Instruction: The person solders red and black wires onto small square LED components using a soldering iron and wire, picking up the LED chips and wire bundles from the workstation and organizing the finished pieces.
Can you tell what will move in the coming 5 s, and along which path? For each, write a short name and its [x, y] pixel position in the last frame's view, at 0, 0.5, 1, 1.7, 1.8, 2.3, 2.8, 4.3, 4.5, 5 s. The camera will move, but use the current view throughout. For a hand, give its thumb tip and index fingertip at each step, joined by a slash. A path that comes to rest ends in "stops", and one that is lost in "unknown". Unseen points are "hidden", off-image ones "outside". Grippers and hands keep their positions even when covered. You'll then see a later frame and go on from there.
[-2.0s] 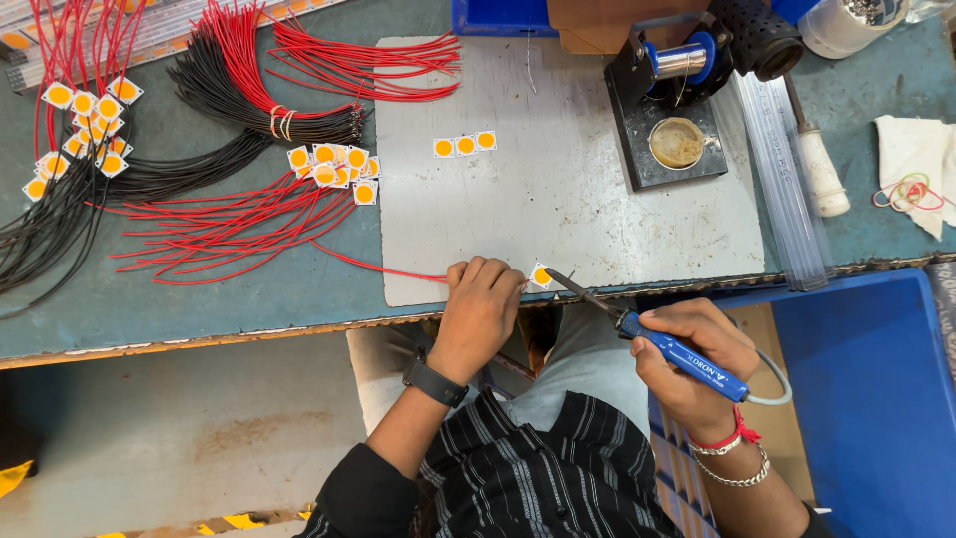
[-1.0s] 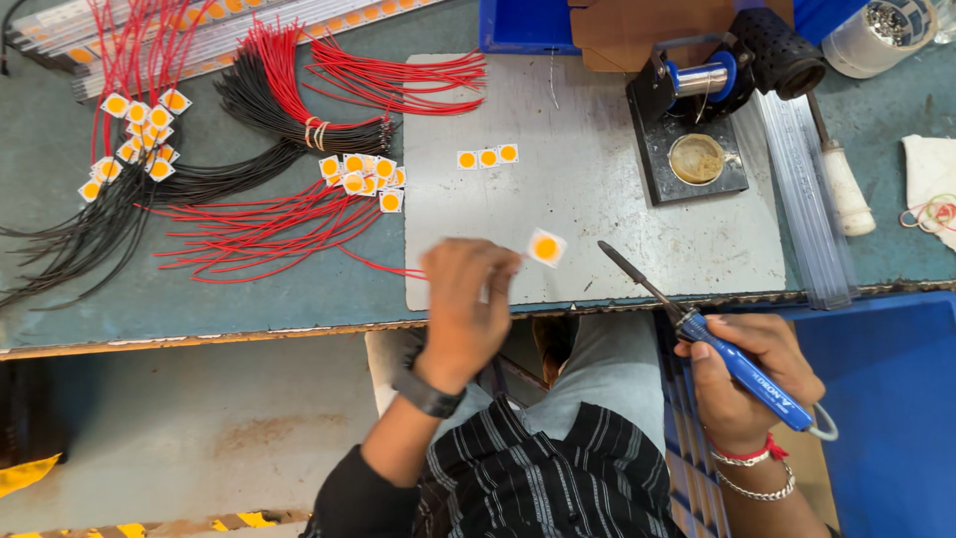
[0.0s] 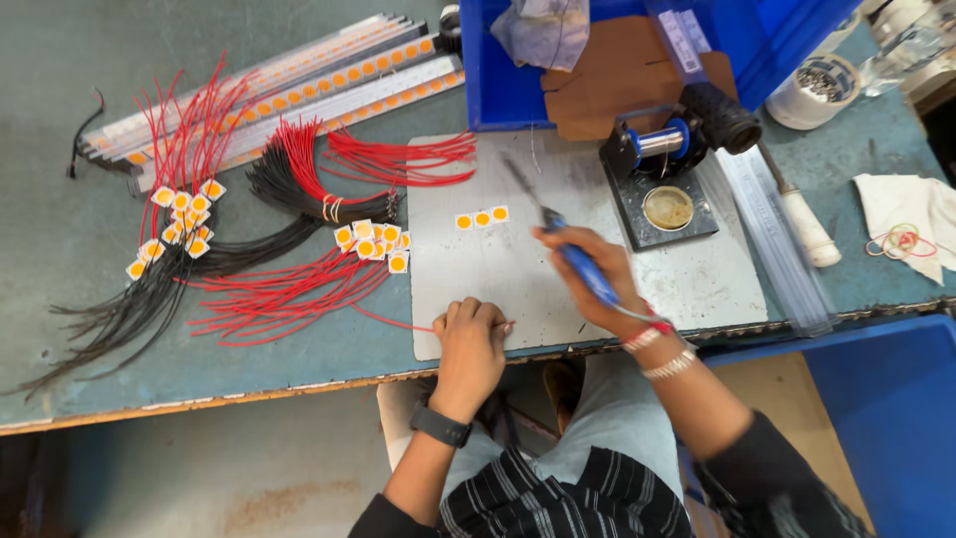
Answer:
blue soldering iron: [562, 236] [528, 252] [545, 284] [654, 330] [665, 344] [629, 360] [617, 361] [604, 366] [604, 366] [666, 352]
square LED chip: [500, 214] [520, 263] [539, 309] [541, 314] stops
single red wire: [424, 329] [424, 344] [439, 333] [445, 326] [447, 327] [447, 325] [447, 324] [446, 322] [445, 323] [443, 333]
left hand: [506, 325]/[504, 324] [499, 329]/[497, 327] [512, 330]/[514, 322] [524, 326]/[523, 316] stops
right hand: [556, 256]/[551, 237] [536, 280]/[520, 248] [552, 311]/[539, 285] [663, 346]/[659, 318] [676, 353]/[667, 330] [629, 372]/[633, 350] [615, 371]/[616, 348] [601, 373]/[606, 354] [600, 371]/[604, 353] [663, 352]/[673, 338]

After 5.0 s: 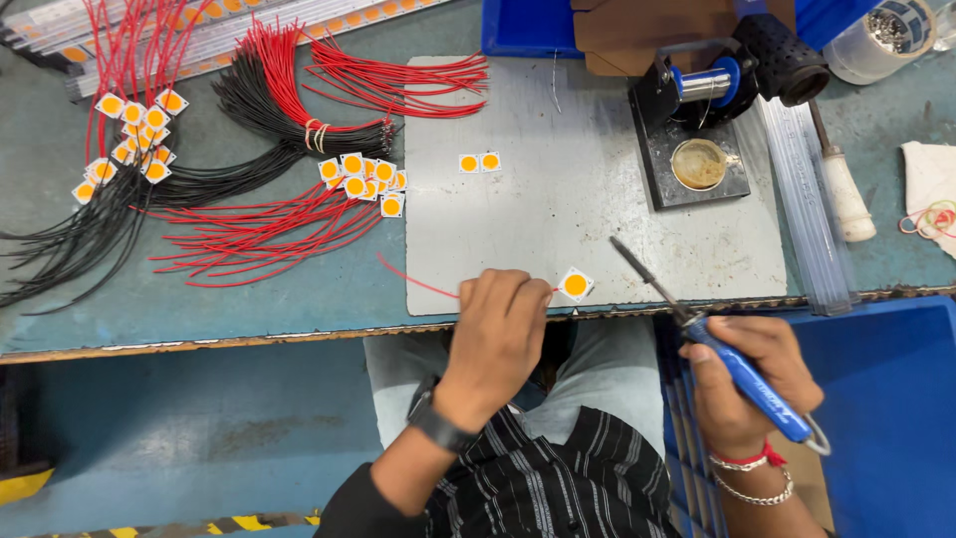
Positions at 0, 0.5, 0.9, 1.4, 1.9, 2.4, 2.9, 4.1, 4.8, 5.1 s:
blue soldering iron: [705, 336] [737, 340] [753, 350] [772, 337] [564, 172] [496, 185] [584, 247] [653, 355] [635, 343] [634, 342]
square LED chip: [469, 163] [469, 163] [469, 163] [469, 163] [469, 163] [511, 218] [559, 281] [553, 286] stops
single red wire: hidden hidden hidden hidden [414, 291] [425, 301] [435, 296] [439, 288] stops
left hand: [546, 299]/[547, 287] [375, 179]/[367, 156] [465, 114]/[468, 109] [481, 120]/[484, 116] [477, 318]/[489, 312] [505, 312]/[505, 306] [517, 301]/[518, 284] [523, 292]/[523, 283] stops
right hand: [702, 337]/[715, 322] [715, 340]/[749, 334] [728, 351]/[769, 340] [747, 340]/[786, 325] [550, 210]/[559, 168] [509, 228]/[484, 184] [565, 295]/[569, 253] [655, 370]/[661, 343] [629, 351]/[640, 329] [630, 348]/[639, 327]

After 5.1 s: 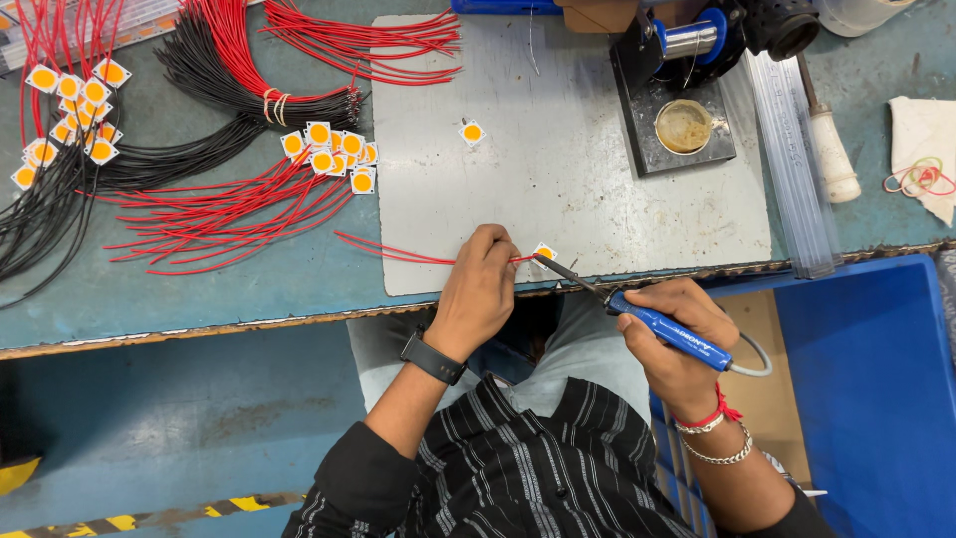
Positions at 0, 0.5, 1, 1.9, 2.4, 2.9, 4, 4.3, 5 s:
blue soldering iron: [627, 308] [626, 309] [623, 308] [612, 315] [607, 315] [628, 311] [693, 292] [631, 204] [495, 209]
single red wire: [424, 262] [423, 263] [425, 262] [424, 263] [424, 262] [426, 261] [236, 268] [299, 261] [394, 284]
left hand: [511, 265]/[512, 255] [512, 265]/[513, 253] [512, 265]/[513, 253] [511, 264]/[511, 253] [511, 265]/[512, 254] [512, 265]/[514, 253] [289, 176]/[298, 146] [375, 251]/[386, 207] [480, 279]/[487, 271]
right hand: [623, 314]/[633, 292] [621, 316]/[626, 295] [617, 315]/[626, 294] [603, 323]/[610, 299] [600, 323]/[606, 299] [621, 317]/[632, 294] [676, 304]/[705, 280] [606, 233]/[613, 207] [503, 248]/[486, 221]

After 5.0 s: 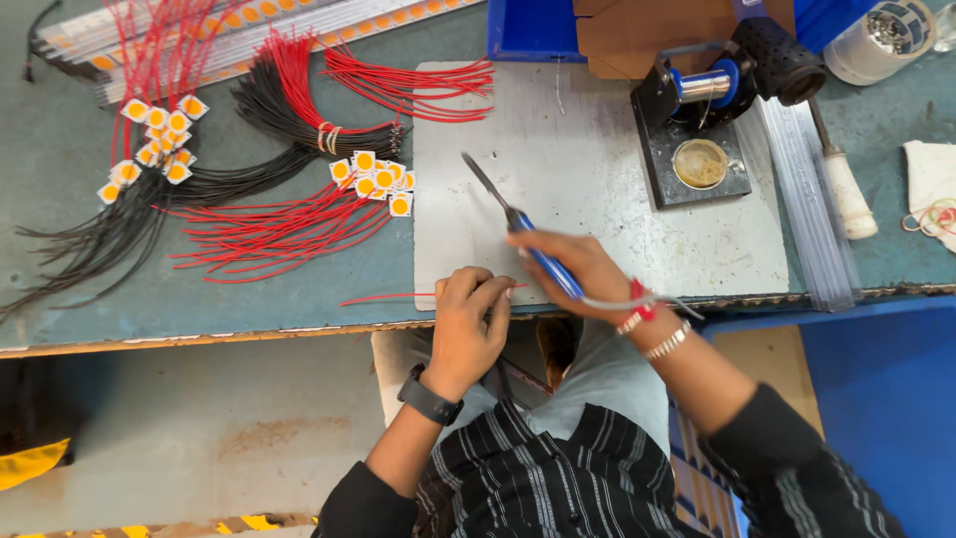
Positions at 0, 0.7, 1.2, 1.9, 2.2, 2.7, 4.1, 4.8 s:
blue soldering iron: [521, 229] [670, 304] [663, 331] [642, 323] [638, 324] [625, 329] [680, 316] [684, 320]
square LED chip: [502, 162] [502, 162] [502, 162] [502, 162] [502, 162] [502, 162] [447, 199] hidden
single red wire: [426, 294] [449, 291] [447, 292] [448, 294] [449, 293] [448, 291] [421, 223] hidden
bunch of LED chips with red wires: [317, 221] [317, 221] [317, 221] [317, 221] [317, 221] [317, 221] [317, 221] [319, 196]
left hand: [505, 292]/[511, 285] [534, 291]/[531, 283] [533, 292]/[529, 284] [533, 291]/[530, 285] [533, 293]/[532, 284] [531, 292]/[530, 282] [405, 236]/[408, 230] [319, 247]/[289, 168]
right hand: [527, 265]/[512, 239] [687, 322]/[679, 294] [665, 342]/[670, 325] [639, 335]/[647, 317] [636, 337]/[642, 317] [620, 339]/[621, 322] [674, 322]/[690, 312] [675, 327]/[688, 316]

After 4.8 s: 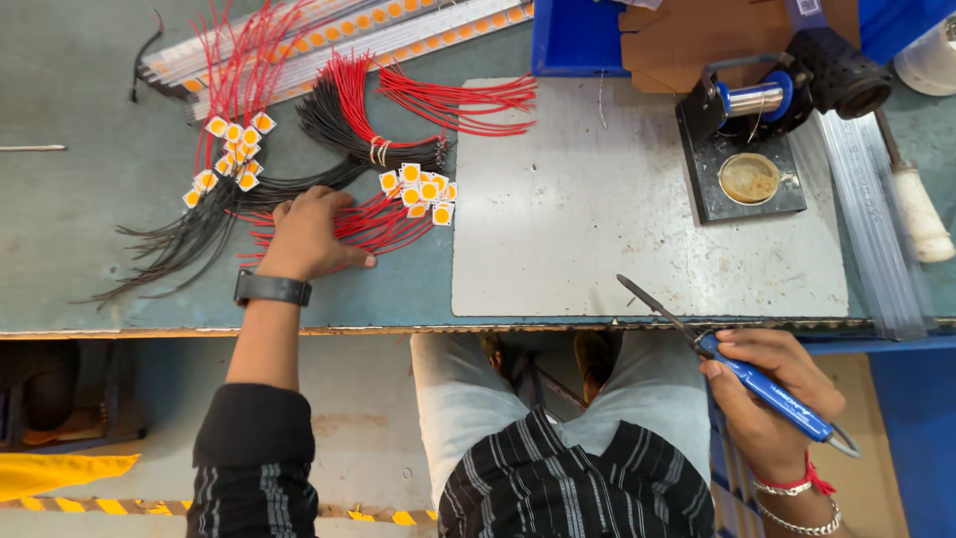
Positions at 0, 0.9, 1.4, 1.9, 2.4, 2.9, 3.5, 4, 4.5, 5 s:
blue soldering iron: [720, 353] [719, 361] [720, 357] [713, 353] [709, 352] [708, 351] [714, 353] [731, 356] [914, 377] [932, 379]
bunch of LED chips with red wires: [366, 221] [377, 225] [372, 221] [366, 233] [372, 237] [375, 236] [364, 239] [520, 279] [643, 218] [669, 217]
left hand: [368, 267]/[347, 197] [359, 253]/[355, 235] [353, 241]/[348, 236] [360, 258]/[350, 235] [358, 263]/[352, 255] [357, 256]/[354, 249] [370, 257]/[361, 262] [536, 271]/[533, 274] [657, 208]/[660, 204] [693, 206]/[692, 205]
right hand: [710, 360]/[724, 349] [709, 368]/[725, 353] [710, 363]/[723, 349] [704, 360]/[719, 344] [699, 357]/[715, 345] [699, 359]/[714, 346] [705, 361]/[721, 348] [722, 361]/[736, 352] [911, 395]/[925, 394] [929, 401]/[948, 398]

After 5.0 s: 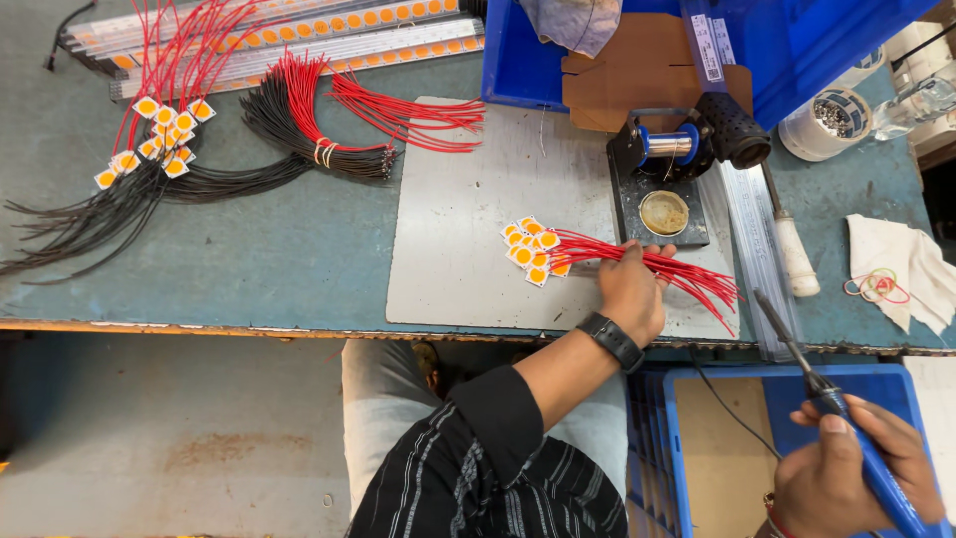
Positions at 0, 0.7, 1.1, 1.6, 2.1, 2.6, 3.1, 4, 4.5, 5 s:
blue soldering iron: [835, 409] [862, 413] [829, 403] [818, 399] [783, 377] [778, 370] [771, 371] [771, 365] [772, 369] [793, 381]
loose bunch of black wires: [239, 181] [239, 181] [239, 181] [239, 181] [242, 202] [260, 203] [252, 203] [410, 218] [412, 234] [412, 234]
left hand: [636, 245]/[635, 245] [599, 252]/[609, 241] [454, 162]/[462, 151] [358, 133]/[383, 122] [301, 214]/[281, 185] [301, 210]/[294, 195] [289, 213]/[283, 200] [456, 214]/[455, 206] [310, 211]/[301, 195] [241, 185]/[249, 175]
right hand: [834, 430]/[848, 427] [881, 444]/[891, 409] [839, 428]/[844, 427] [829, 420]/[838, 415] [774, 337]/[750, 339] [766, 344]/[761, 345] [769, 365]/[774, 355] [757, 333]/[747, 328] [778, 339]/[753, 336] [792, 375]/[795, 367]

